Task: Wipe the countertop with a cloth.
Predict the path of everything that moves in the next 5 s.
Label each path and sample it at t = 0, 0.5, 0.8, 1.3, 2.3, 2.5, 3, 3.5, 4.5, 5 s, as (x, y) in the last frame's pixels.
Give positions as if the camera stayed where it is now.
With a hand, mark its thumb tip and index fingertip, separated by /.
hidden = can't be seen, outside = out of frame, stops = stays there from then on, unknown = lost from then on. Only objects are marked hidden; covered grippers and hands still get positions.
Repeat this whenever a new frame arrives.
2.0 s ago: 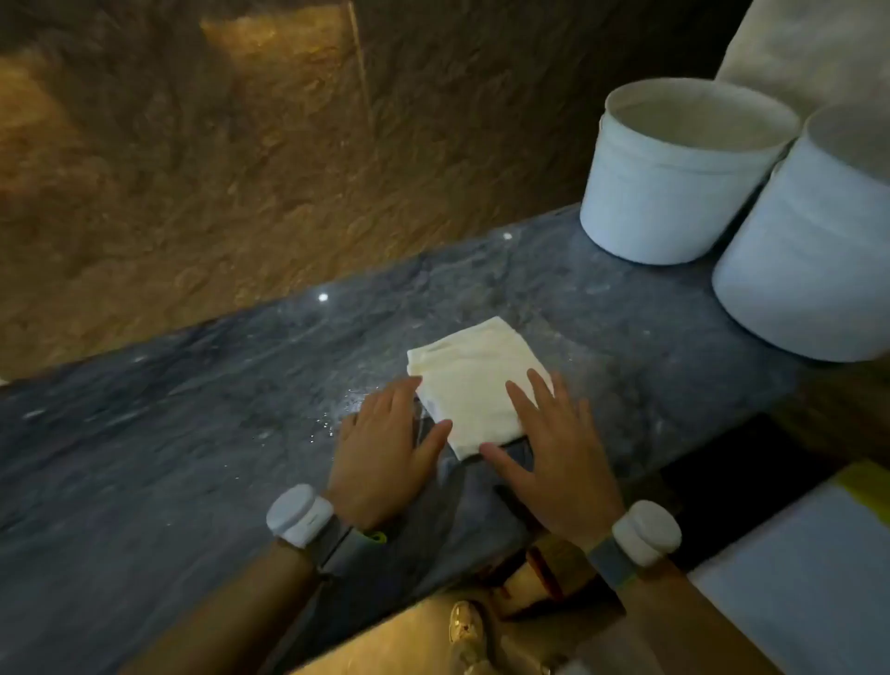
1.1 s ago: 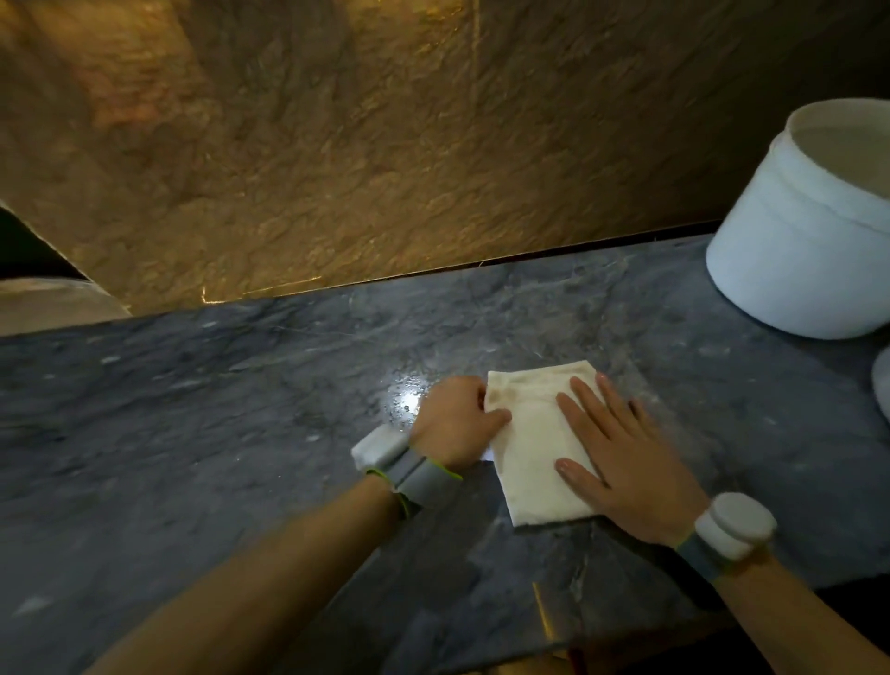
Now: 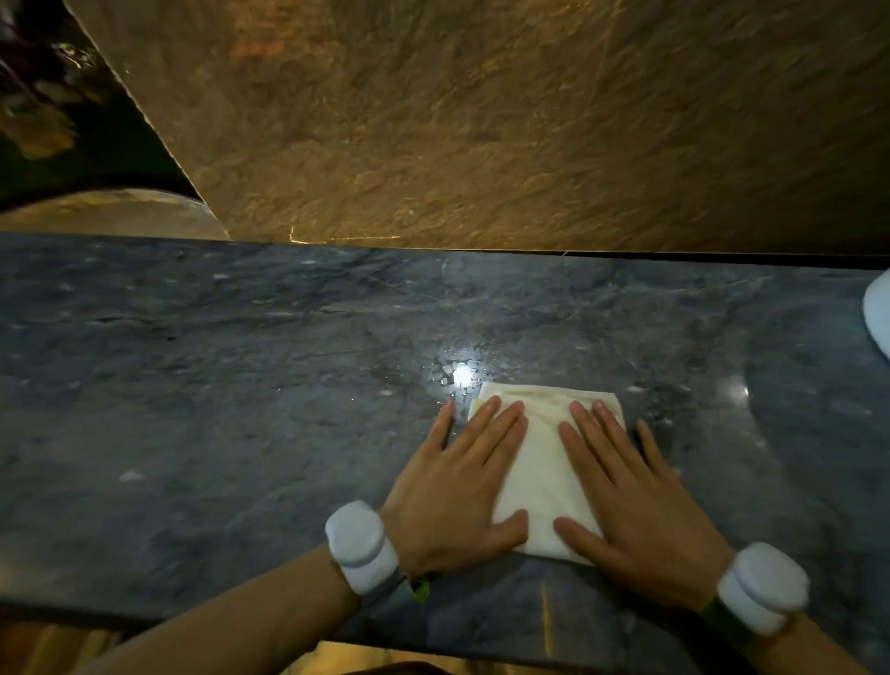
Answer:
folded white cloth: (548, 470) (516, 366) (482, 424) (443, 433) (269, 471) (280, 435) (268, 381) (166, 468) (179, 400) (150, 463)
left hand: (527, 512)/(516, 419) (490, 383)/(495, 324) (460, 444)/(457, 373) (422, 443)/(422, 380) (239, 487)/(255, 424) (260, 451)/(274, 386) (244, 392)/(268, 333) (135, 486)/(173, 408) (159, 416)/(176, 351) (126, 494)/(130, 417)
right hand: (551, 519)/(566, 426) (505, 403)/(527, 331) (470, 470)/(495, 382) (428, 479)/(448, 387) (261, 515)/(309, 434) (262, 469)/(315, 394) (257, 410)/(297, 346) (160, 503)/(213, 421) (154, 431)/(211, 358) (125, 508)/(197, 429)

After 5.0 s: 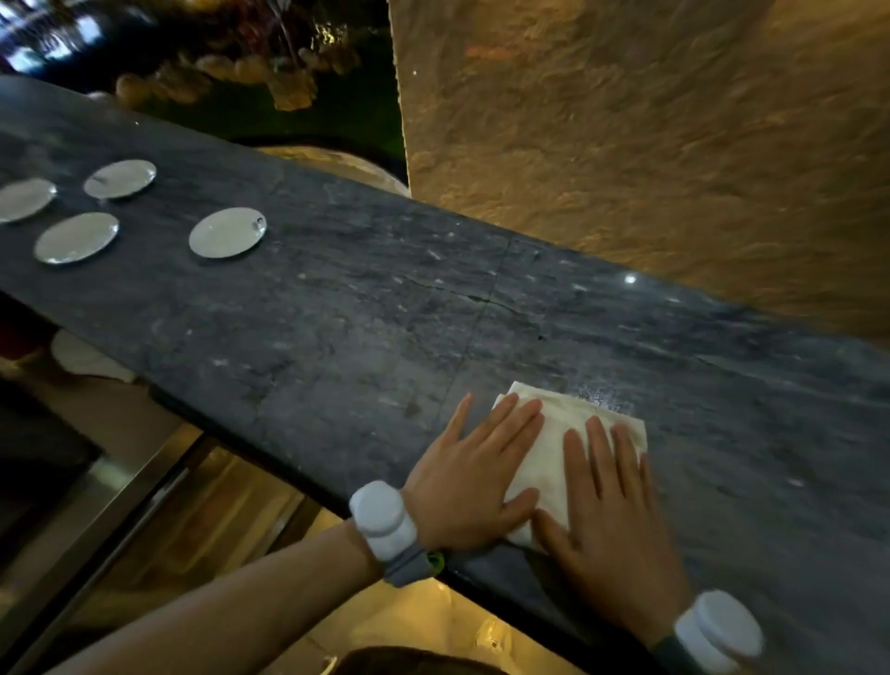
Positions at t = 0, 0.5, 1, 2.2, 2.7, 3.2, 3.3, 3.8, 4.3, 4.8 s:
folded white cloth: (567, 470) (541, 366) (487, 350) (406, 318) (336, 357) (342, 278) (341, 280) (298, 328) (304, 335) (414, 352)
left hand: (536, 491)/(537, 412) (521, 376)/(530, 319) (471, 359)/(484, 309) (380, 323)/(403, 280) (309, 371)/(331, 316) (312, 287)/(329, 241) (311, 291)/(328, 245) (267, 338)/(282, 284) (281, 345)/(291, 289) (400, 365)/(404, 303)
right hand: (537, 505)/(572, 441) (512, 389)/(562, 332) (457, 371)/(514, 326) (377, 335)/(432, 298) (307, 385)/(355, 327) (315, 299)/(354, 255) (314, 300)/(354, 258) (270, 350)/(314, 303) (287, 361)/(328, 311) (399, 378)/(437, 322)

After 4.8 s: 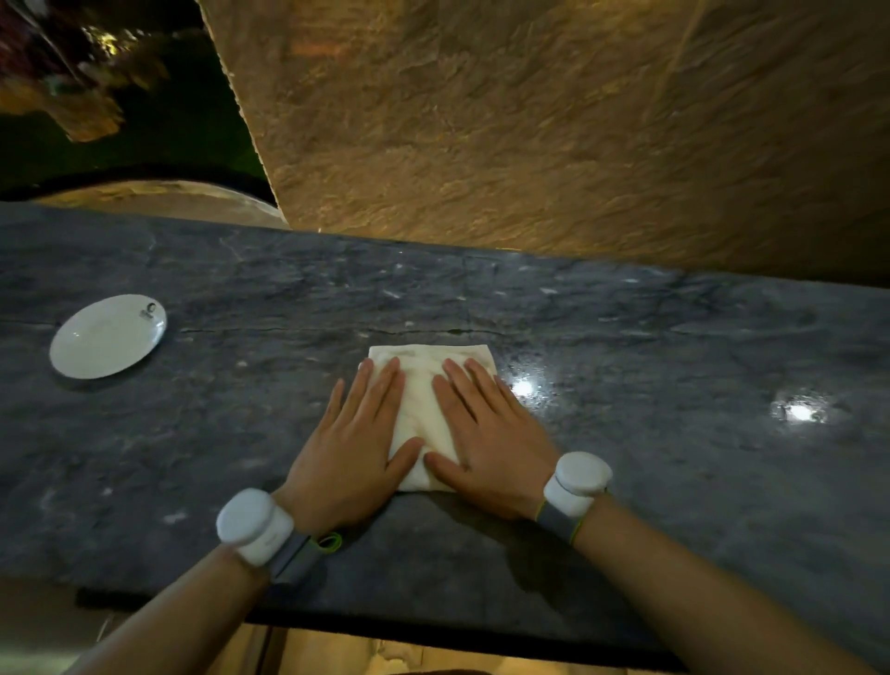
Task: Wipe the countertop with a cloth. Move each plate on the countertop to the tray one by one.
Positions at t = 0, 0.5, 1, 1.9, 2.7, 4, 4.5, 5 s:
folded white cloth: (428, 415) (602, 403) (765, 422) outside outside outside hidden hidden
left hand: (421, 436)/(397, 363) (577, 424)/(547, 353) (717, 440)/(687, 366) outside outside (727, 435)/(696, 400) (428, 487)/(404, 444) (177, 506)/(159, 460)
right hand: (425, 450)/(439, 372) (576, 437)/(584, 365) (716, 459)/(717, 382) outside outside (819, 449)/(814, 404) (573, 459)/(569, 419) (337, 486)/(336, 435)

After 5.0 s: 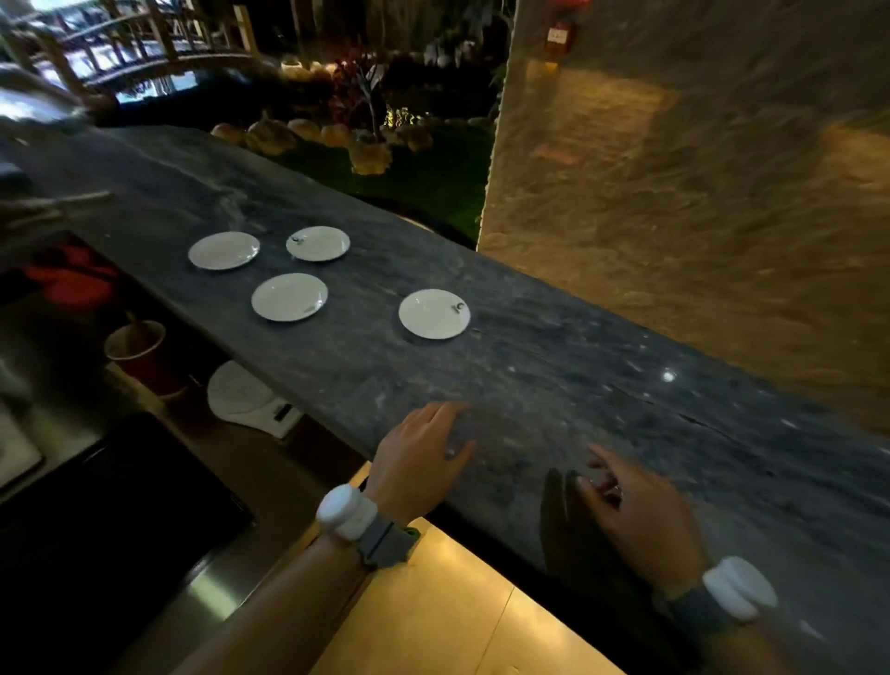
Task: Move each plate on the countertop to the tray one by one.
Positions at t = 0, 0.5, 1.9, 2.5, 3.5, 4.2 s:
small white plate with logo: (434, 313) (434, 313) (432, 316) (231, 386) outside outside
left hand: (475, 440)/(468, 404) (401, 364)/(391, 344) (402, 319)/(401, 324) (180, 407)/(191, 410) outside outside
right hand: (578, 485)/(584, 448) (473, 368)/(477, 351) (461, 313)/(459, 319) (267, 370)/(265, 375) outside outside

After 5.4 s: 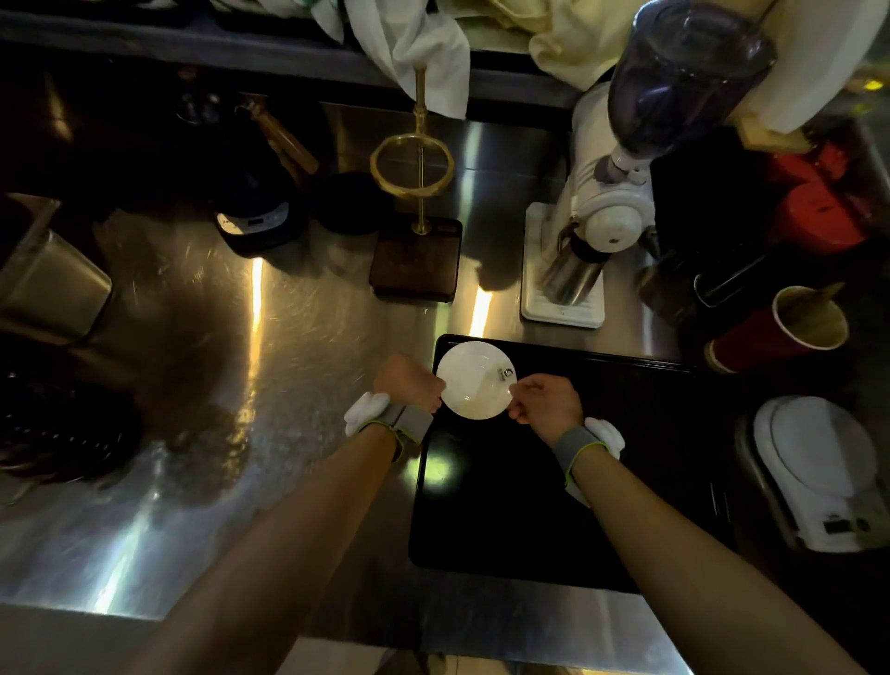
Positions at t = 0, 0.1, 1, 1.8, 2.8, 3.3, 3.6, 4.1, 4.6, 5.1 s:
small white plate with logo: outside outside outside outside outside outside (822, 470) (558, 470) (486, 418) (480, 387)
right hand: (513, 390)/(510, 396) (511, 387)/(510, 397) (729, 465)/(720, 473) outside outside outside (889, 492)/(885, 507) (606, 481)/(608, 496) (525, 429)/(527, 439) (517, 397)/(518, 407)

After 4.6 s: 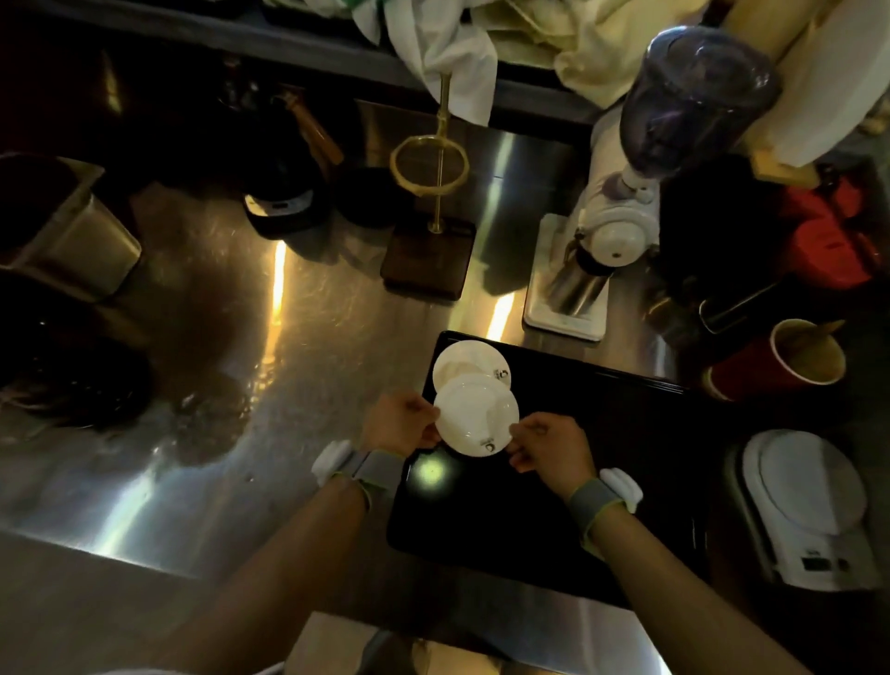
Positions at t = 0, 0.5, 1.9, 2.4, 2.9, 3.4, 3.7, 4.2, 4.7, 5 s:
small white plate with logo: (476, 415) (474, 385) (469, 374) stops
small white plate with logo: outside outside outside outside outside outside outside outside outside (844, 480)
left hand: (433, 411)/(433, 419) (436, 386)/(431, 391) (581, 381)/(574, 399) outside outside outside outside outside outside (788, 469)/(787, 475)
right hand: (512, 429)/(513, 439) (509, 398)/(508, 407) (698, 398)/(689, 418) outside outside outside outside outside outside outside

